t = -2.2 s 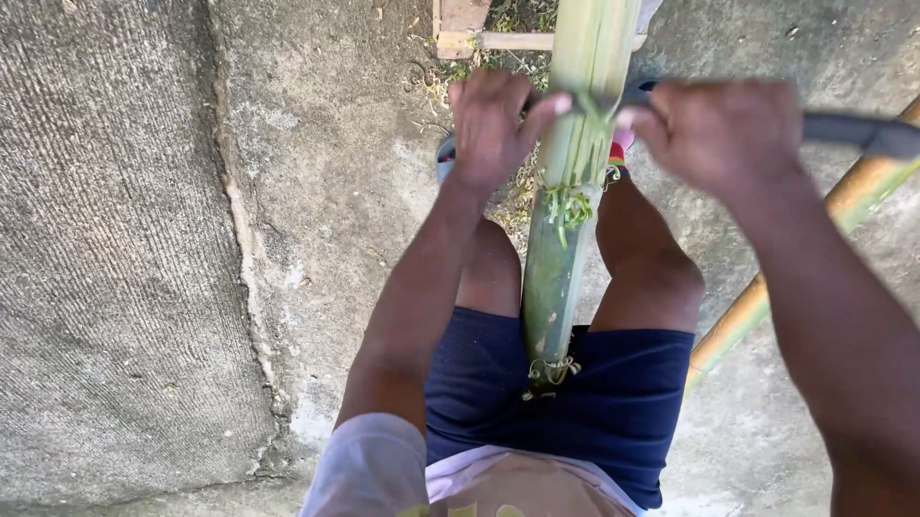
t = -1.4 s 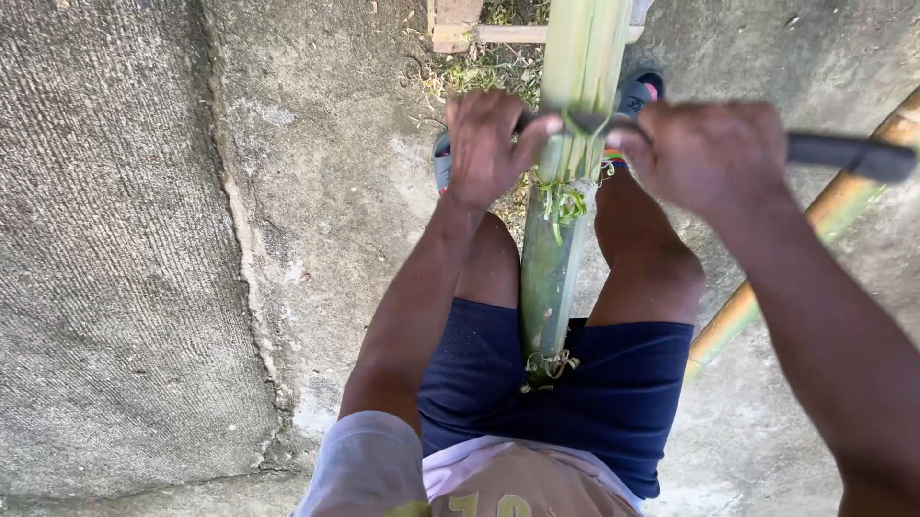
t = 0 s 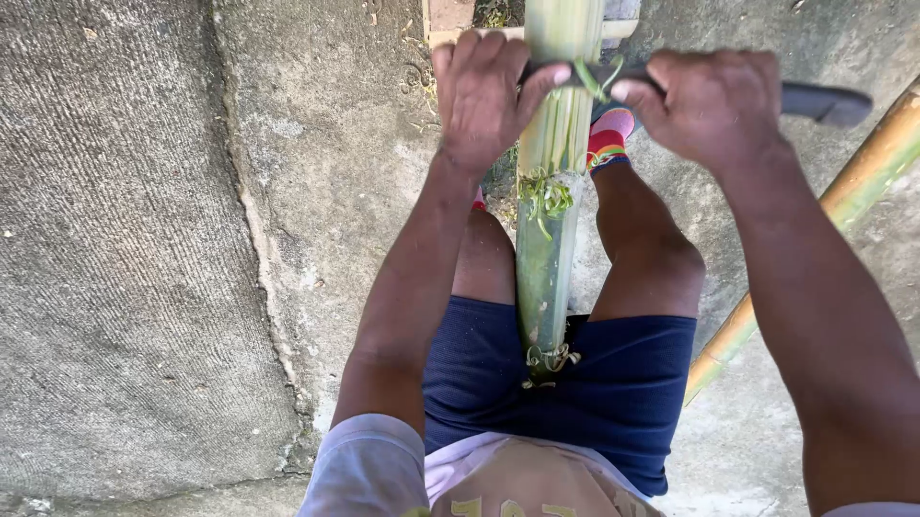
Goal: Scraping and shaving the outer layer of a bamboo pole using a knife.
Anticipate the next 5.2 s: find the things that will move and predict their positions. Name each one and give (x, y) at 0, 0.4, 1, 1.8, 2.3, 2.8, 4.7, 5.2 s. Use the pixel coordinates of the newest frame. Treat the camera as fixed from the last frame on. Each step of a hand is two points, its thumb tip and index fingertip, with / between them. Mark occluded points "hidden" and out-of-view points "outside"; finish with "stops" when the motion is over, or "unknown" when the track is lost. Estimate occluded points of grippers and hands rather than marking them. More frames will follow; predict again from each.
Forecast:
long knife with black handle: (647, 80) (632, 142) (626, 152) (618, 165) (605, 84) (592, 5) (571, 14) (568, 129)
left hand: (568, 75)/(526, 67) (559, 134)/(519, 128) unknown
right hand: (623, 94)/(668, 103) (606, 147)/(644, 145) unknown

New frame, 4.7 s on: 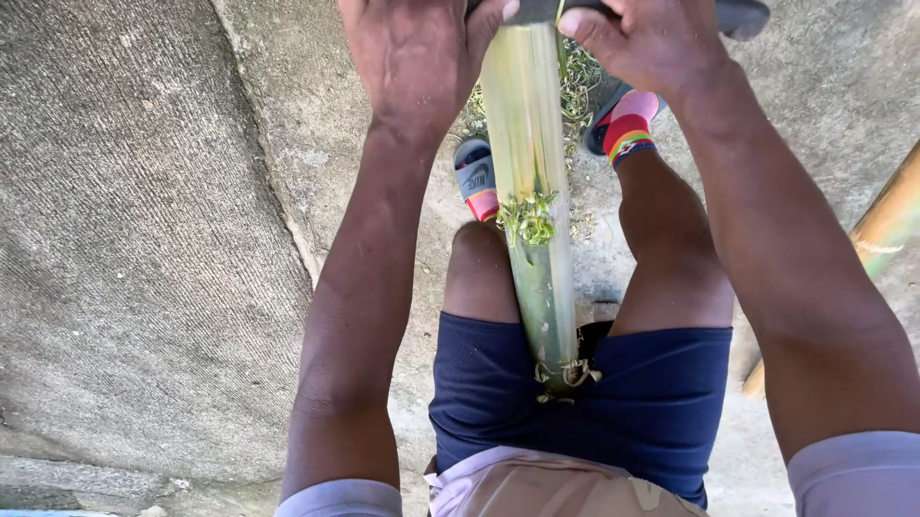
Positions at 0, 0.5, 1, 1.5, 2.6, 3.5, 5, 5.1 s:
long knife with black handle: (558, 7) (558, 155) (551, 134) (567, 164) (561, 159) (576, 233) (606, 71) (613, 76)
right hand: (578, 25)/(608, 19) (556, 169)/(610, 169) (556, 152)/(603, 153) (571, 169)/(620, 172) (572, 161)/(619, 166) (581, 228)/(610, 217) (588, 94)/(634, 73) (588, 111)/(629, 85)

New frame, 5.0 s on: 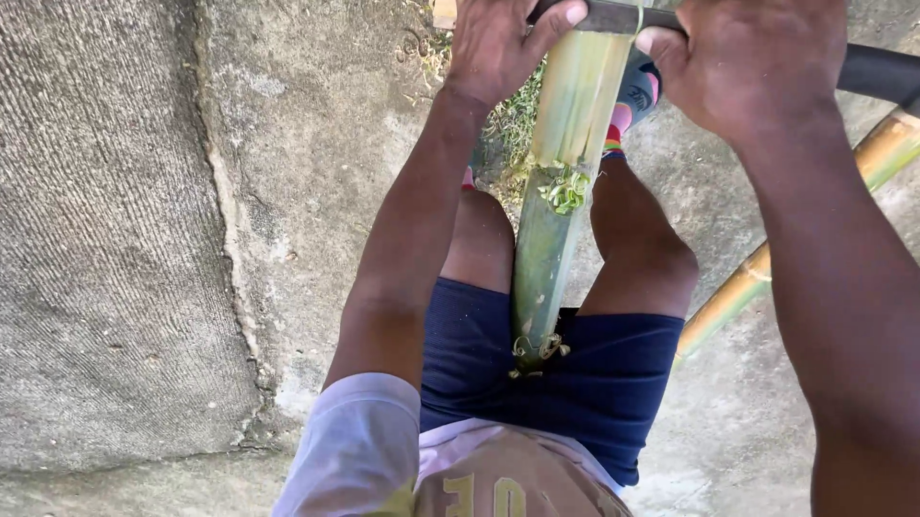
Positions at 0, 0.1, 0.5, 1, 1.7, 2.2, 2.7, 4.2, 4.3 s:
long knife with black handle: (676, 29) (675, 38) (658, 165) (682, 65) (668, 112) (656, 97) (635, 131) (611, 176) (599, 201)
right hand: (654, 47)/(697, 36) (654, 59)/(693, 44) (626, 176)/(669, 188) (663, 90)/(715, 102) (636, 118)/(676, 125) (641, 110)/(664, 107) (618, 147)/(653, 149) (615, 186)/(627, 183) (607, 208)/(618, 204)

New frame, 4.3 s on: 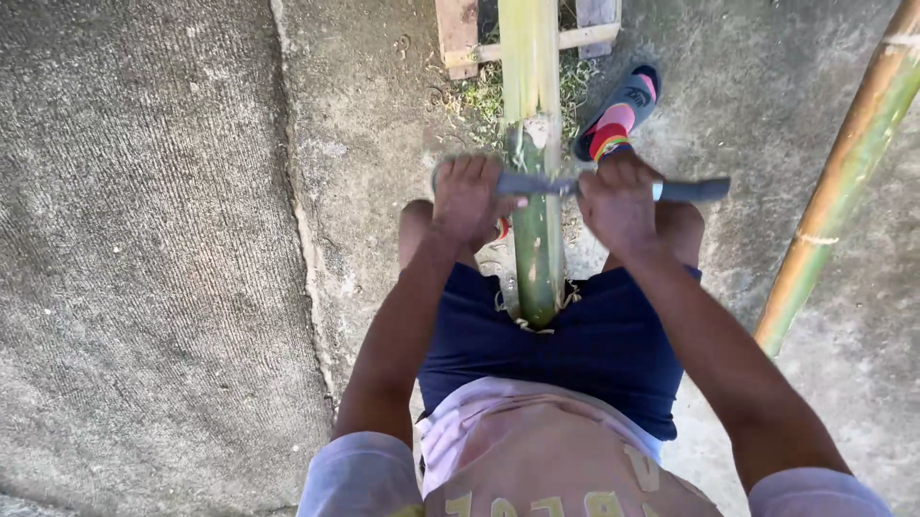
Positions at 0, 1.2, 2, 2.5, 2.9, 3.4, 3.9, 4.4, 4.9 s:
long knife with black handle: (572, 187) (563, 174) (565, 173) (561, 176) (566, 161) (562, 182) (572, 222) (566, 241) (566, 240)
left hand: (526, 201)/(493, 169) (477, 218)/(465, 164) (483, 152)/(468, 172) (474, 156)/(464, 180) (464, 133)/(460, 148) (471, 150)/(464, 156) (500, 196)/(482, 207) (487, 213)/(473, 225) (492, 202)/(469, 207)
right hand: (583, 193)/(591, 187) (638, 166)/(653, 173) (632, 174)/(640, 165) (624, 163)/(642, 165) (632, 150)/(652, 147) (626, 176)/(641, 172) (638, 223)/(650, 219) (630, 241)/(636, 233) (634, 242)/(644, 231)

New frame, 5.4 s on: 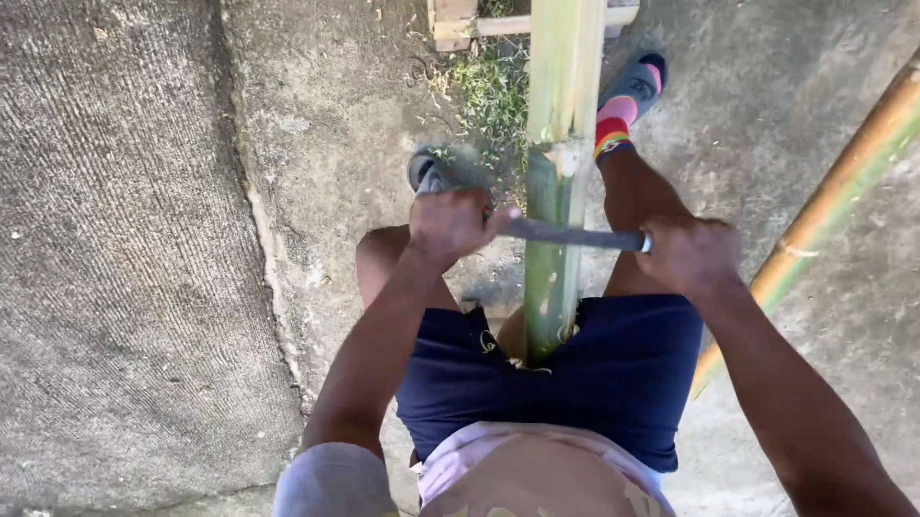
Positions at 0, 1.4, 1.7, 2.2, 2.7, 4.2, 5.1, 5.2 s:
long knife with black handle: (578, 237) (559, 197) (553, 185) (582, 146) (607, 157) (611, 180) (542, 200) (586, 164)
left hand: (517, 208)/(469, 225) (595, 270)/(533, 237) (590, 252)/(527, 228) (589, 247)/(525, 228) (586, 247)/(526, 229) (590, 254)/(527, 231) stops
right hand: (640, 236)/(654, 225) (632, 237)/(659, 222) (629, 211)/(648, 192) (630, 208)/(636, 190) (680, 218)/(696, 204) (659, 211)/(682, 203) (620, 197)/(628, 180) (621, 199)/(627, 183)

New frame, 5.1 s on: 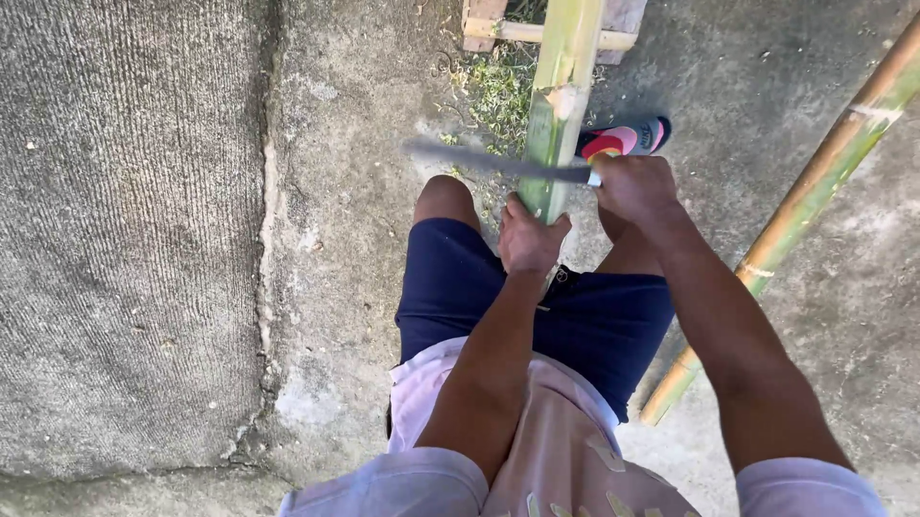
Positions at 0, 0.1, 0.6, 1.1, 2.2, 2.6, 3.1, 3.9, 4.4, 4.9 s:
long knife with black handle: (532, 169) (575, 141) (529, 169) (540, 165) (548, 142) (542, 139) (581, 69) (589, 27) (533, 82) (537, 76)
left hand: (568, 219)/(511, 191) (568, 217)/(510, 191) (567, 217)/(509, 190) (568, 217)/(509, 192) (567, 221)/(511, 195) (568, 222)/(513, 196) (573, 168)/(512, 145) stops
right hand: (601, 173)/(609, 160) (601, 175)/(608, 162) (594, 187)/(605, 175) (603, 174)/(621, 169) (592, 168)/(605, 161) (590, 181)/(595, 173) (610, 134)/(622, 113) (608, 46)/(621, 66) (571, 118)/(595, 126) (588, 110)/(586, 107)

